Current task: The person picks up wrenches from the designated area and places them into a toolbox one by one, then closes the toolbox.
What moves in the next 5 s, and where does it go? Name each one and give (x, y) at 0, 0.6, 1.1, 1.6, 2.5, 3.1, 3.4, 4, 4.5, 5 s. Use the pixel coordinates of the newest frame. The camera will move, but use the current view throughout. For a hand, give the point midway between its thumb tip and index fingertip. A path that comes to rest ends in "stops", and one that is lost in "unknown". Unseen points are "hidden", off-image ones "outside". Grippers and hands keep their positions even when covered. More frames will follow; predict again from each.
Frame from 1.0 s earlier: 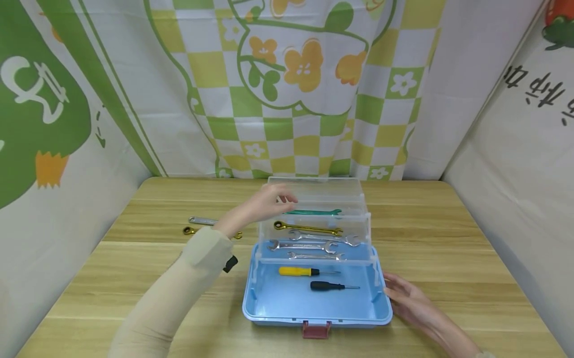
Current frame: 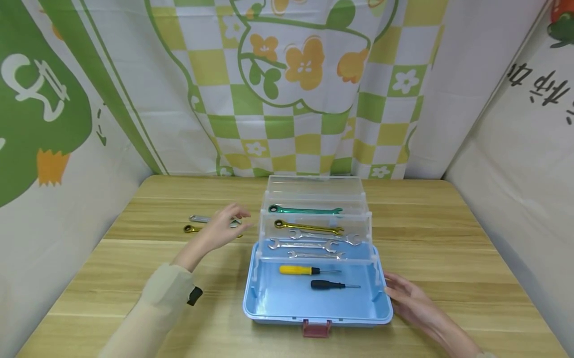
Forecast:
left hand: (245, 219) (227, 227) (220, 230) (216, 230) stops

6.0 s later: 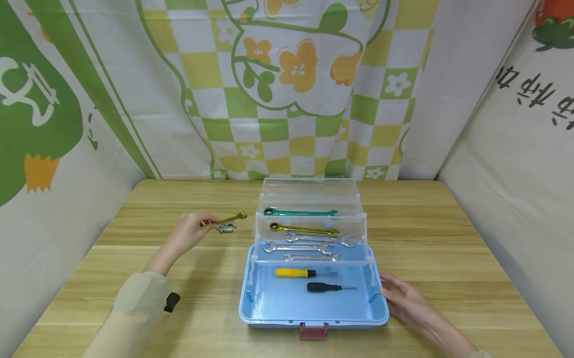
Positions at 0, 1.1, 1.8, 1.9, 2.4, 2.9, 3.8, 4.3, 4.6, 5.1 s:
gold ratchet wrench: (220, 222) (256, 198) (287, 191) (290, 191) (307, 194) (316, 197) (319, 204) stops
left hand: (213, 223) (250, 198) (280, 191) (284, 191) (300, 194) (311, 196) (314, 202) stops

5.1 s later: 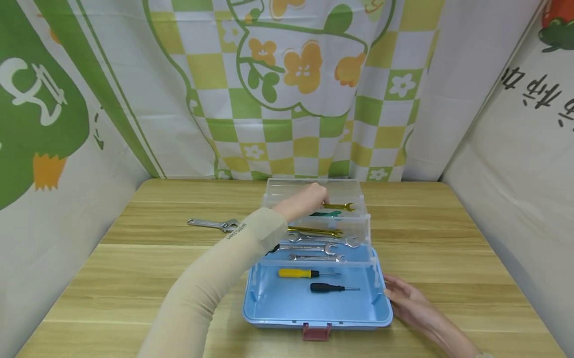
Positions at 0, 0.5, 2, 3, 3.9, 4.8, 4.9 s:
left hand: (316, 206) (313, 207) (291, 203) (243, 212) (219, 217) (212, 222) (212, 222)

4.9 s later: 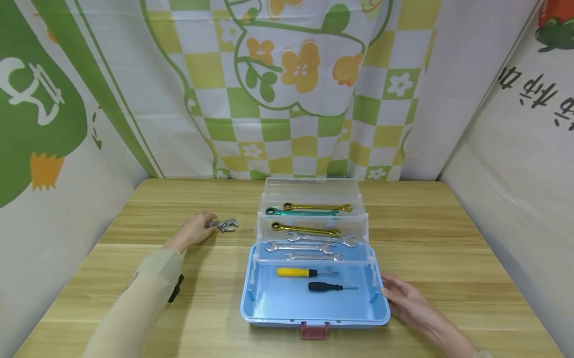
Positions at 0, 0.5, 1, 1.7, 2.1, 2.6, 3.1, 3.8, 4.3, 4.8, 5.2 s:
silver adjustable wrench: (213, 224) (213, 224) (214, 224) (215, 225) (215, 225) (214, 228) (214, 229) (211, 223) (212, 217) (217, 206) (228, 199)
left hand: (211, 222) (213, 224) (214, 224) (213, 225) (213, 225) (210, 229) (209, 231) (207, 227) (207, 221) (212, 208) (222, 200)

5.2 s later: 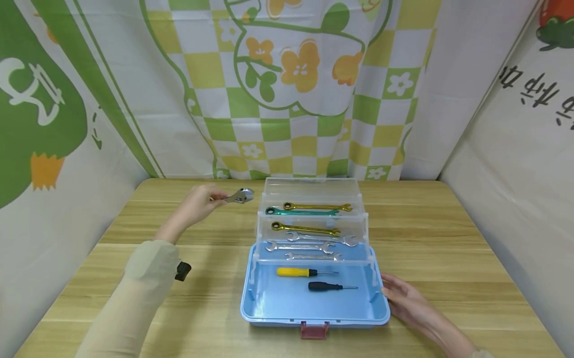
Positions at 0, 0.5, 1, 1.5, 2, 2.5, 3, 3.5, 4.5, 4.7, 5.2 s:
silver adjustable wrench: (228, 199) (244, 186) (263, 181) (284, 178) (299, 180) (306, 187) (308, 190) stops
left hand: (222, 200) (238, 188) (256, 182) (277, 178) (294, 181) (300, 187) stops

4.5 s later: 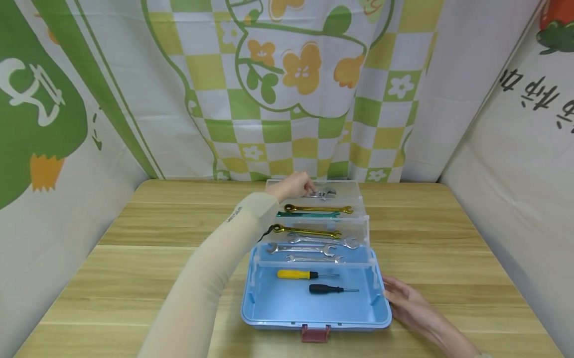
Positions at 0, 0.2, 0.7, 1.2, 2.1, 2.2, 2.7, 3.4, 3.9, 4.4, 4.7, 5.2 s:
left hand: (305, 194) (304, 195) (304, 192) (296, 187) (251, 192) (247, 194) (240, 202) (247, 216) (252, 219) (254, 217) (252, 215) (251, 210)
right hand: (371, 280) (371, 280) (371, 280) (372, 280) (375, 244) (375, 239) (370, 224) (354, 218) (352, 220) (353, 220) (354, 219) (357, 215)

